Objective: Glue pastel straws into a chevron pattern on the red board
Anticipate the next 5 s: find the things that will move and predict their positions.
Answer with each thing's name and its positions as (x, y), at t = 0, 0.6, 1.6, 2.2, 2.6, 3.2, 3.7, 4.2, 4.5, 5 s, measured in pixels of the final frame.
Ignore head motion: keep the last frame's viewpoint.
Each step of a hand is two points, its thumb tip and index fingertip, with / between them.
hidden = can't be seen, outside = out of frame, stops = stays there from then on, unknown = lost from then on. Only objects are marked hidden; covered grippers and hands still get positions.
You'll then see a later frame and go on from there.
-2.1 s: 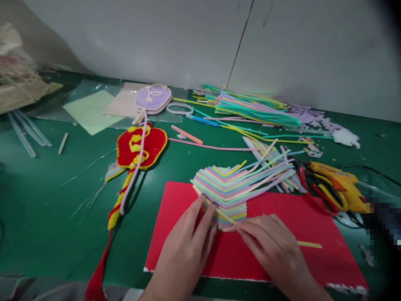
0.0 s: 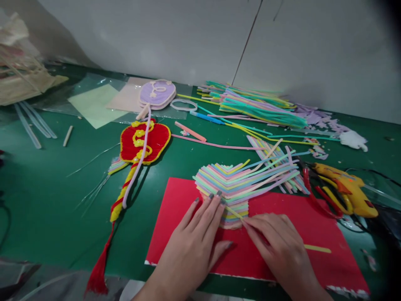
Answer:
yellow pipe cleaner strip: (239, 217) (237, 217) (237, 215) (232, 208) (229, 206) (229, 206) (228, 205) (229, 202) (252, 202) (250, 201)
left hand: (226, 239)/(226, 206) (228, 237)/(219, 200) (229, 239)/(220, 198) (229, 239)/(222, 198) unknown
right hand: (250, 224)/(243, 224) (247, 223)/(241, 223) (248, 221)/(241, 221) (243, 214)/(233, 208) (239, 212)/(231, 206) (240, 210)/(230, 206) (240, 207)/(230, 207) (235, 203)/(231, 208) (258, 209)/(244, 203) (240, 241)/(240, 205)

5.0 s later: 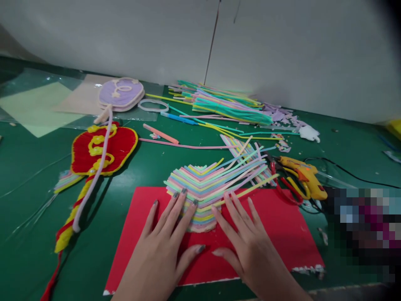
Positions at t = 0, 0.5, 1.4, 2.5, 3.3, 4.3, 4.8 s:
yellow pipe cleaner strip: (222, 202) (230, 194) (226, 197) (226, 199) (227, 200) (217, 202) (207, 205)
yellow hot glue gun: (304, 174) (304, 174) (304, 173) (274, 185) (278, 186) (259, 197) (247, 203)
left hand: (199, 242)/(199, 204) (199, 243)/(204, 209) (197, 240)/(204, 209) (196, 238)/(203, 211) (202, 209)/(202, 209) (185, 198)/(189, 196) (186, 203)/(192, 202)
right hand: (214, 245)/(212, 208) (214, 244)/(211, 206) (314, 177)/(316, 178) (258, 201)/(275, 191) (261, 201)/(275, 192) (254, 216)/(265, 197) (250, 219)/(256, 202)

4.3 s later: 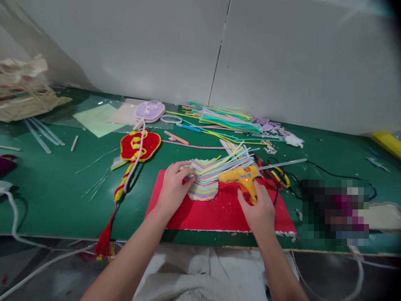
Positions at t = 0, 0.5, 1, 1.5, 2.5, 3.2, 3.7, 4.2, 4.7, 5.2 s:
yellow pipe cleaner strip: (214, 181) (208, 185) (207, 185) (207, 185) (213, 183) (217, 178) (218, 164) (219, 163) (223, 182) (226, 187)
yellow hot glue gun: (244, 177) (235, 182) (234, 182) (234, 182) (242, 181) (249, 182) (289, 171) (283, 168) (278, 164) (278, 164)
left hand: (193, 176)/(196, 176) (193, 183)/(197, 182) (194, 182)/(197, 182) (194, 183)/(197, 182) (194, 183)/(197, 183) (193, 182)/(196, 182) (190, 174)/(194, 174) (193, 170)/(193, 173) (203, 186)/(203, 190) (196, 185)/(202, 189)
right hand: (241, 191)/(250, 180) (239, 194)/(243, 183) (238, 193)/(243, 183) (239, 194)/(242, 182) (247, 195)/(250, 182) (253, 196)/(257, 184) (278, 180)/(287, 179) unknown

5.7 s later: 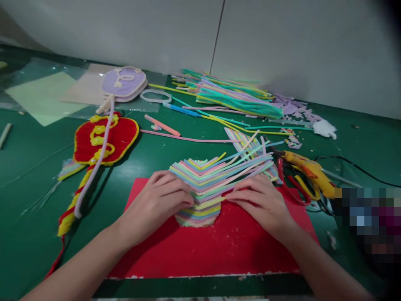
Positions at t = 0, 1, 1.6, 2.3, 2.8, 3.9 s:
yellow pipe cleaner strip: (219, 199) (221, 196) (222, 194) (223, 193) (225, 193) (226, 194)
left hand: (191, 202)/(192, 206) (190, 198)/(196, 202) stops
right hand: (235, 196)/(227, 198) (239, 193)/(226, 194) (239, 198)/(225, 192) (214, 239)/(216, 196) (214, 236)/(210, 201) (215, 228)/(218, 193)

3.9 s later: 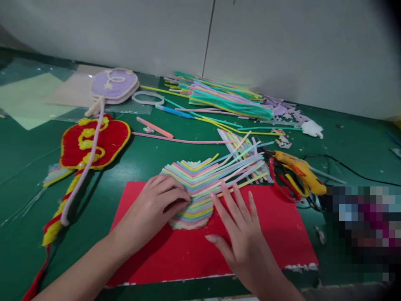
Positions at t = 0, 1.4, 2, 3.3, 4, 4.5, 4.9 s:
yellow hot glue gun: (301, 171) (301, 171) (301, 171) (301, 171) (301, 171) (297, 168) (311, 162)
left hand: (187, 202)/(189, 203) (186, 200)/(189, 203) (186, 200)/(188, 202) (185, 200)/(188, 202) (184, 200)/(189, 198) (165, 177)/(166, 167) (166, 170)/(167, 158)
right hand: (208, 230)/(210, 195) (218, 191)/(215, 194) (221, 194)/(215, 193) (196, 234)/(200, 196) (260, 196)/(263, 169) (301, 178)/(308, 184) (310, 174)/(312, 179)

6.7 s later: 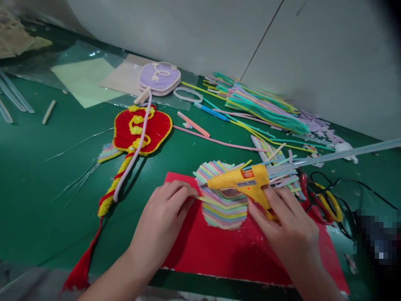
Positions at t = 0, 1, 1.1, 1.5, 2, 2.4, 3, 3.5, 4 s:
yellow pipe cleaner strip: (237, 206) (238, 206) (238, 206) (238, 206) (228, 208) (228, 209) (228, 209) (249, 202) (250, 201)
yellow hot glue gun: (247, 182) (257, 193) (258, 193) (263, 197) (270, 203) (274, 206) (278, 208) (332, 194) (325, 192)
left hand: (187, 198)/(195, 199) (190, 198)/(197, 199) (190, 198)/(196, 199) (190, 197)/(197, 199) (189, 198)/(196, 198) (189, 197)/(197, 199) (190, 198)/(197, 198) (190, 197)/(197, 196) (190, 187)/(196, 185)
right hand: (255, 200)/(256, 183) (265, 211)/(266, 199) (265, 212)/(267, 199) (269, 217)/(274, 206) (278, 223)/(282, 211) (282, 228)/(283, 218) (285, 235)/(279, 233) (313, 208)/(329, 202) (311, 206)/(345, 191)

